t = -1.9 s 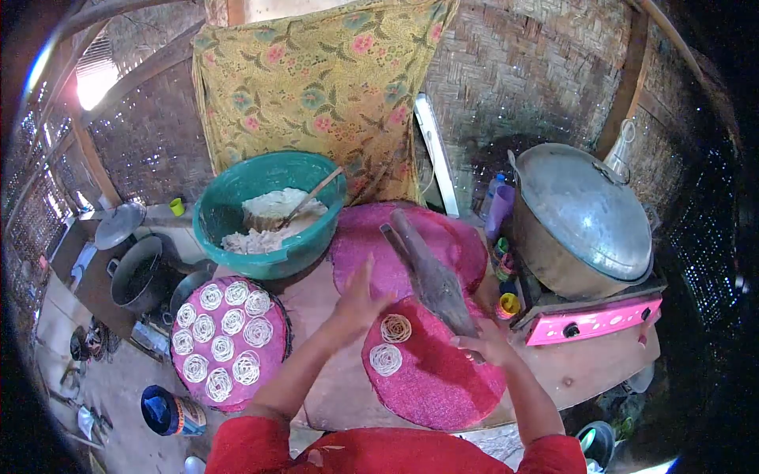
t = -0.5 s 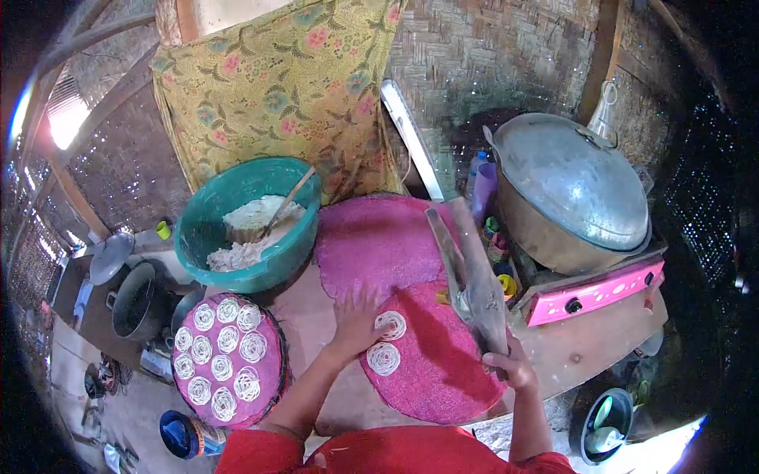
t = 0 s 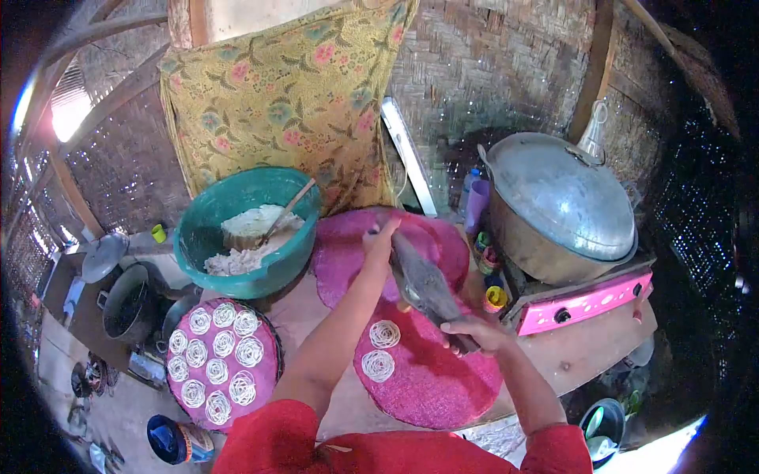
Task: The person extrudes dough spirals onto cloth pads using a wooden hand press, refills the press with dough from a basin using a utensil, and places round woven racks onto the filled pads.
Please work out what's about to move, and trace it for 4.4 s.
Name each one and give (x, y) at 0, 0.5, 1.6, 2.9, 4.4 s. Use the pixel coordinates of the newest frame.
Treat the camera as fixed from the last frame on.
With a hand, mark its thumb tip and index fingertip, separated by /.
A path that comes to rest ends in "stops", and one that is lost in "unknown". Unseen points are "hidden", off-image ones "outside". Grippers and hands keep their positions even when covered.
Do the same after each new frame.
wooden press handle with white plunger: (425, 284) (416, 279) (447, 279) (457, 270) (451, 273)
wooden press handle with brass barrel: (410, 297) (407, 296) (437, 293) (448, 284) (444, 292)
left hand: (395, 219)/(379, 218) (383, 222)/(377, 234) (394, 234)/(406, 246) (414, 288)/(405, 259) (424, 217)/(416, 227)
right hand: (445, 330)/(443, 337) (436, 314)/(447, 331) (467, 321)/(475, 329) (474, 322)/(477, 316) (475, 299)/(482, 321)

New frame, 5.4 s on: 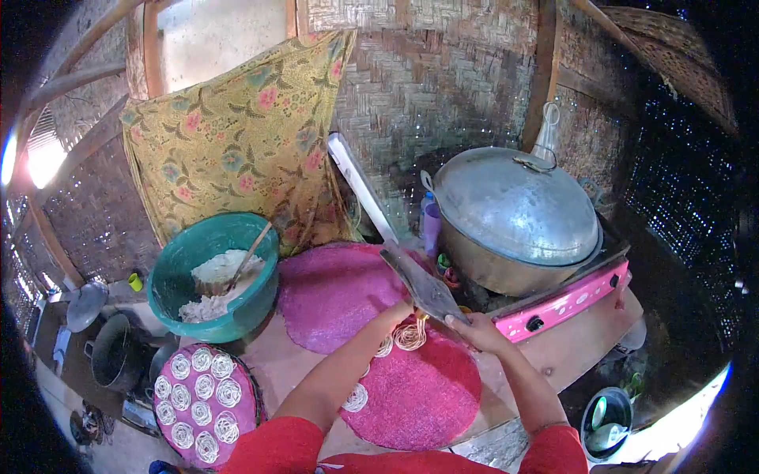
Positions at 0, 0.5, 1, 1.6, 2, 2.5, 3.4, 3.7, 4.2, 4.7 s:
wooden press handle with white plunger: (432, 293) (428, 290) (399, 355) (371, 400) (374, 394) (395, 396) (409, 382) (409, 376) (411, 373) (427, 370)
wooden press handle with brass barrel: (422, 308) (421, 306) (388, 374) (365, 417) (371, 413) (389, 414) (399, 397) (399, 391) (397, 385) (411, 382)
left hand: (419, 291)/(423, 304) (413, 329)/(408, 319) (287, 277)/(339, 269) (279, 350)/(300, 363) (286, 343)/(303, 355) (309, 344)/(327, 358) (385, 392)/(396, 406) (381, 421)/(377, 402) (376, 421)/(371, 414) (384, 411)/(379, 407)
right hand: (449, 318)/(460, 334) (445, 320)/(452, 328) (444, 381)/(442, 405) (405, 399)/(425, 429) (407, 396)/(434, 425) (427, 404)/(444, 419) (442, 392)/(447, 409) (444, 394)/(448, 407) (448, 386)/(450, 411) (465, 385)/(455, 404)

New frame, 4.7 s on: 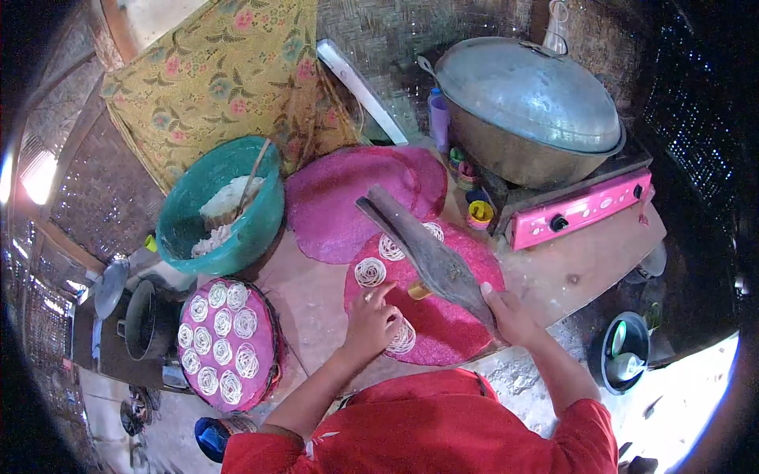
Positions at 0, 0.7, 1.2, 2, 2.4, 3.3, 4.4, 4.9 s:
wooden press handle with white plunger: (444, 268) (427, 277) (413, 321) (379, 400) (356, 254) (141, 191) hidden (152, 220)
wooden press handle with brass barrel: (427, 283) (410, 293) (397, 341) (327, 373) (273, 325) (129, 198) (162, 189) (173, 179)
long wooden spatula: (251, 175) (251, 175) (251, 175) (251, 175) (251, 175) (253, 191) (233, 209) (205, 145)
left hand: (401, 321)/(396, 317) (385, 318)/(384, 299) (425, 358)/(424, 336) (383, 354)/(391, 338) (257, 327)/(278, 319) (138, 182)/(121, 185) (159, 182)/(154, 185) (178, 179)/(169, 175)
right hand: (487, 284)/(478, 310) (469, 290)/(465, 323) (415, 265)/(417, 291) (307, 407)/(246, 370) (298, 152)/(292, 107) (252, 183)/(249, 179) (218, 211)/(222, 208) (186, 141)/(195, 140)

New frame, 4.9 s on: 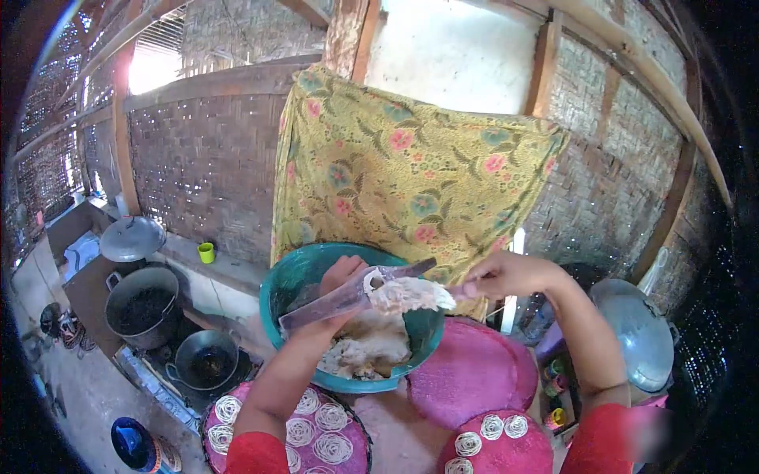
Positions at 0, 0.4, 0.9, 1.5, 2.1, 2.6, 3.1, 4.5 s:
wooden press handle with white plunger: (306, 303) (304, 315) (298, 317) hidden hidden (298, 304) (299, 304) (396, 383)
wooden press handle with brass barrel: (370, 286) (385, 260) (366, 253) (349, 248) (345, 251) (354, 258) (362, 269) (272, 279)
long wooden spatula: (451, 293) (439, 257) (441, 225) (450, 215) (444, 236) (446, 265) (416, 267) (429, 333)
left hand: (374, 288)/(369, 277) (401, 263)/(396, 256) (377, 252)/(367, 244) (368, 251)/(358, 237) (361, 251)/(347, 234) (370, 261)/(355, 242) (379, 271)/(363, 251) (293, 288)/(294, 280)
right hand: (469, 293)/(464, 292) (426, 279)/(426, 264) (433, 246)/(429, 231) (454, 240)/(453, 223) (454, 259)/(457, 248) (442, 282)/(444, 264) (402, 281)/(394, 262) (457, 374)/(403, 388)

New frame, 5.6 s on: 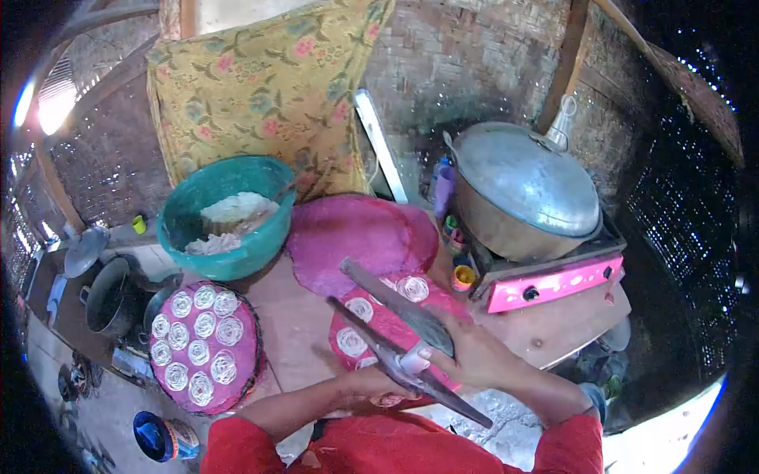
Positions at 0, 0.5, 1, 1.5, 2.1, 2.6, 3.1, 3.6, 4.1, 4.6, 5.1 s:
wooden press handle with white plunger: (421, 325) (496, 322) (453, 349) (450, 348) (454, 350) (462, 344) (436, 312) (347, 330) (305, 357) stops
wooden press handle with brass barrel: (400, 365) (442, 360) (430, 364) (433, 365) (439, 365) (447, 359) (429, 335) (341, 347) (288, 366) stops
left hand: (415, 396)/(419, 387) (412, 277)/(439, 227) (384, 285)/(408, 288) (372, 279)/(398, 287) (384, 278)/(405, 286) (400, 271)/(405, 279) (356, 248)/(362, 259) (202, 244)/(233, 288) (200, 293)/(248, 337) (213, 288)/(258, 334) (216, 284)/(262, 328)
right hand: (429, 354)/(438, 303) (523, 363)/(450, 405) (482, 366)/(460, 397) (486, 370)/(474, 402) (491, 374)/(478, 402) (483, 346)/(447, 356) (429, 361)/(415, 361) (446, 369)/(449, 364) (435, 373)/(438, 370) (435, 393)/(437, 386) (430, 386)/(433, 381)

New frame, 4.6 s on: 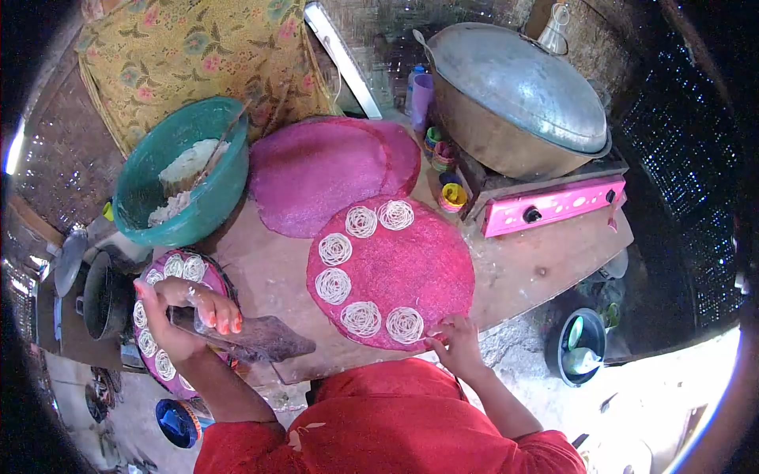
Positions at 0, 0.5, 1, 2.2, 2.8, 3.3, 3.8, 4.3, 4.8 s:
wooden press handle with white plunger: (263, 335) (259, 333) (392, 233) (363, 227) (357, 229) (359, 229) (392, 199) (400, 203) (398, 207)
wooden press handle with brass barrel: (243, 351) (242, 349) (357, 258) (355, 249) (351, 251) (357, 250) (376, 218) (390, 225) (389, 228)
left hand: (133, 279)/(196, 322) (135, 272)/(200, 312) (244, 123)/(285, 134) (271, 176)/(286, 178) (271, 177)/(281, 185) (267, 182)/(276, 193) (290, 125)/(310, 141) (315, 154)/(335, 159) (317, 152)/(332, 157)
right hand: (432, 341)/(434, 332) (426, 332)/(429, 326) (446, 259)/(418, 292) (403, 227)/(417, 276) (393, 230)/(400, 275) (366, 260)/(349, 268) (435, 202)/(423, 244) (432, 202)/(437, 241) (433, 206)/(441, 240)

